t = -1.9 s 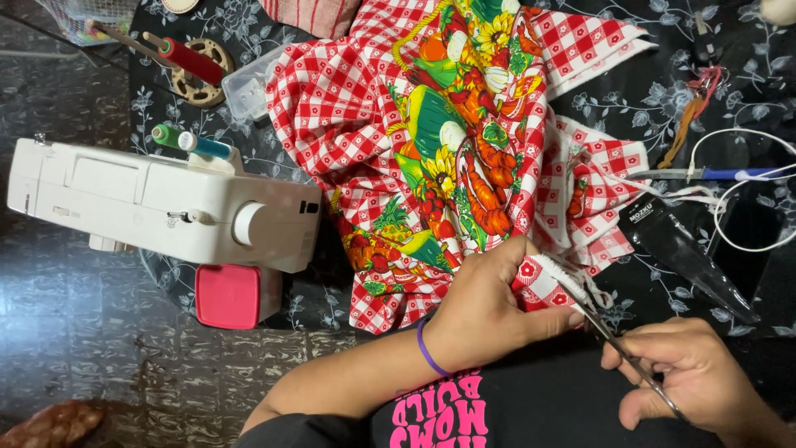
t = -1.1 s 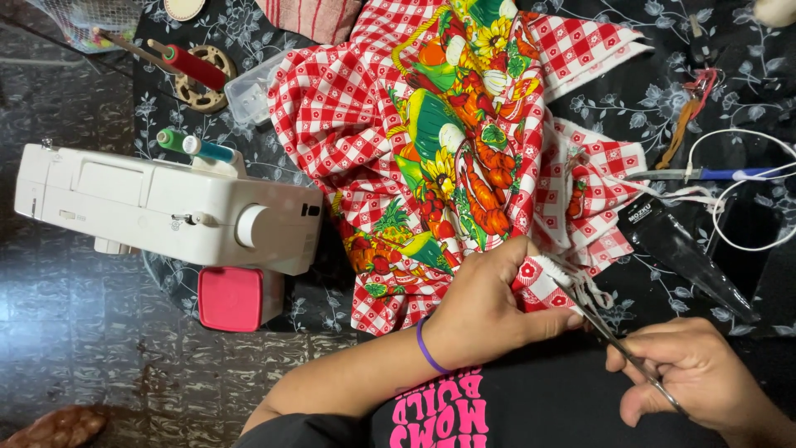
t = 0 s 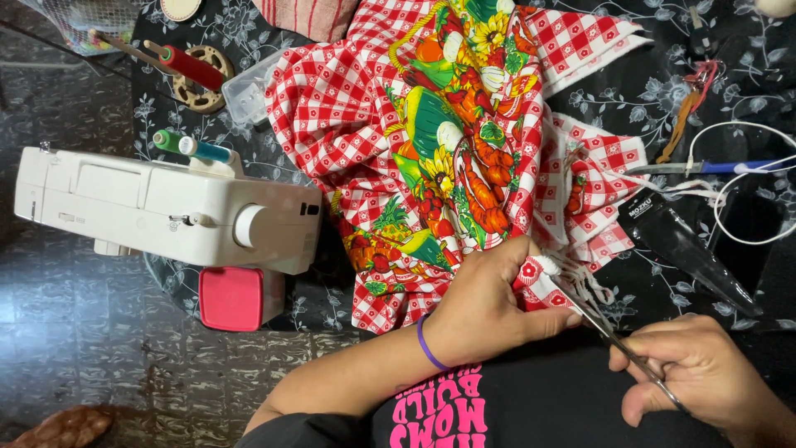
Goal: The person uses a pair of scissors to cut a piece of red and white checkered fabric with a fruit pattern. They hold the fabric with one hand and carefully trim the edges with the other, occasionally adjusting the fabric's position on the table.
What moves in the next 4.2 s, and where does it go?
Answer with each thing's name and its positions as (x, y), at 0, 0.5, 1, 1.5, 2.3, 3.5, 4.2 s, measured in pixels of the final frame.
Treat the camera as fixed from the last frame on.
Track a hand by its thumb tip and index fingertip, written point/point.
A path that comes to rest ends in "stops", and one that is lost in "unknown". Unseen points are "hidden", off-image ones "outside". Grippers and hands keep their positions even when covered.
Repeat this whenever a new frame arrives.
metal scissors: (616, 341) (637, 338) (606, 275) (674, 301) (610, 296) (601, 297) (597, 303)
red and white checkered fabric with fruit pattern: (453, 161) (453, 160) (451, 154) (456, 155) (446, 140) (436, 143) (441, 144)
left hand: (577, 318)/(549, 271) (568, 302)/(548, 263) (551, 301)/(518, 276) (451, 265)/(434, 243) (509, 233)/(467, 160) (504, 225)/(480, 167) (505, 220)/(479, 171)
right hand: (618, 424)/(613, 368) (633, 417)/(640, 374) (557, 318)/(585, 314) (597, 353)/(639, 347) (589, 362)/(595, 324) (629, 368)/(588, 327) (615, 370)/(580, 330)

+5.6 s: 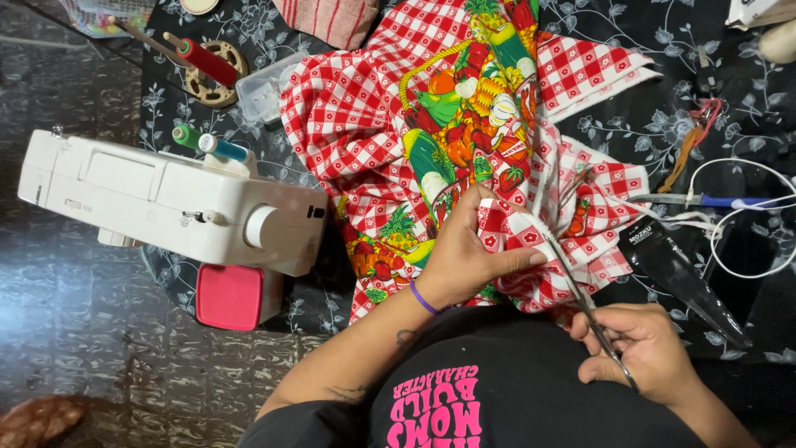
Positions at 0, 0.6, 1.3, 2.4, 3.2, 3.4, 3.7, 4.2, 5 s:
left hand: (540, 253)/(503, 207) (539, 254)/(504, 210) (539, 255)/(512, 210) (537, 259)/(509, 214) (543, 269)/(513, 224) stops

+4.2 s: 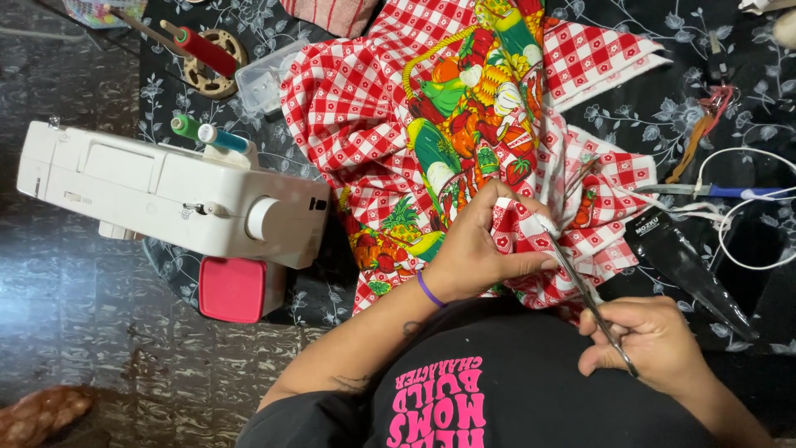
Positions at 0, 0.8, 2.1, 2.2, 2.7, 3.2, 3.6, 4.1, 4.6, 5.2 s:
metal scissors: (590, 302) (587, 303) (687, 360) (677, 343) (608, 285) (624, 274) (616, 278) (631, 322) (607, 321) (599, 321)
red and white checkered fabric with fruit pattern: (469, 147) (470, 148) (490, 178) (489, 178) (473, 170) (470, 169) (474, 169) (478, 169) (474, 166) (470, 164)
left hand: (550, 262)/(522, 215) (551, 262)/(520, 218) (423, 248)/(436, 248) (459, 318)/(471, 307) (497, 346)/(522, 279) (492, 263)/(493, 263) (536, 280)/(501, 250) (526, 273)/(518, 245) (526, 272)/(522, 237) (531, 274)/(531, 240)
right hand: (576, 371)/(585, 334) (572, 367)/(588, 340) (612, 395)/(674, 395) (612, 383)/(669, 377) (563, 326)/(603, 325) (575, 313)/(607, 311) (568, 324)/(598, 320) (633, 386)/(613, 336) (610, 373)/(590, 333) (596, 369)/(580, 340)

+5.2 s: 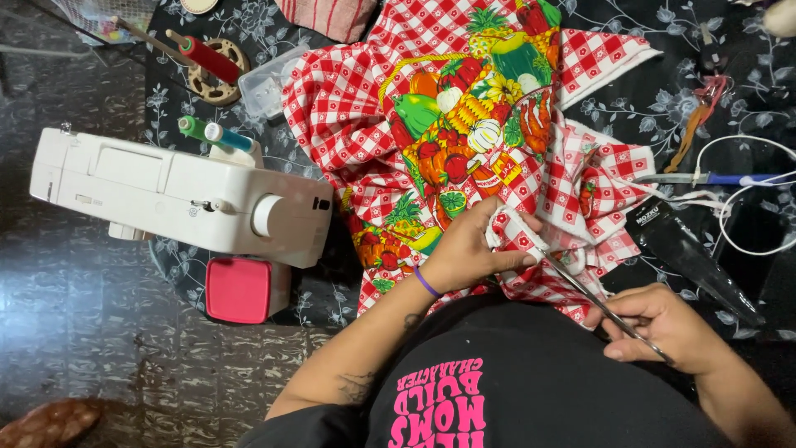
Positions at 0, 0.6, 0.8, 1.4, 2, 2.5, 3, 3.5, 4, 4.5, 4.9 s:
metal scissors: (603, 307) (578, 290) stops
left hand: (533, 260)/(532, 226) (539, 261)/(535, 225) (538, 259)/(532, 224) (538, 260)/(516, 226) (539, 256)/(510, 227) (542, 258)/(502, 231) stops
right hand: (603, 355)/(585, 328) (577, 345)/(570, 312) (576, 347)/(570, 312) (573, 346)/(570, 313) (573, 345)/(572, 315) (575, 347)/(573, 318) stops

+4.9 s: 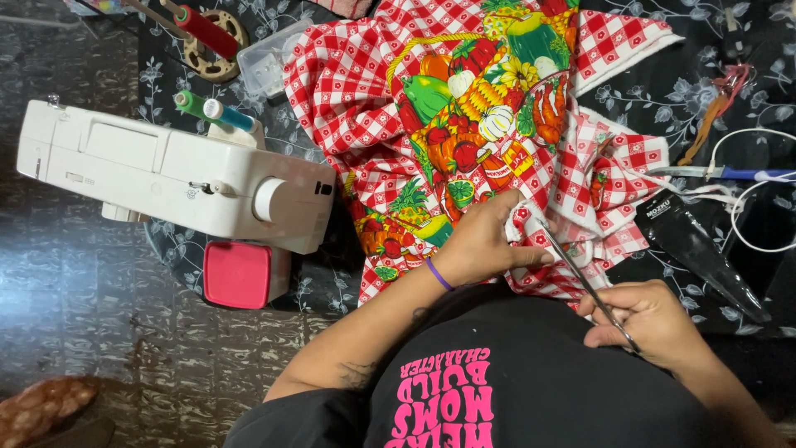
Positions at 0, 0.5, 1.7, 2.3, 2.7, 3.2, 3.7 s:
metal scissors: (586, 285) (583, 283) (593, 282) (606, 236) (662, 278) (681, 271) (618, 280)
red and white checkered fabric with fruit pattern: (476, 139) (476, 140) (478, 142) (488, 144) (491, 152) (486, 162) (484, 159)
left hand: (552, 258)/(515, 224) (551, 260)/(517, 225) (549, 258)/(531, 214) (533, 280)/(505, 257) (455, 230)/(451, 215) (533, 215)/(524, 225) (530, 195)/(521, 210)
right hand: (580, 345)/(580, 315) (576, 344)/(578, 314) (587, 346)/(591, 319) (560, 286)/(591, 282) (599, 329)/(640, 321) (601, 326)/(641, 320) (585, 340)/(593, 314)

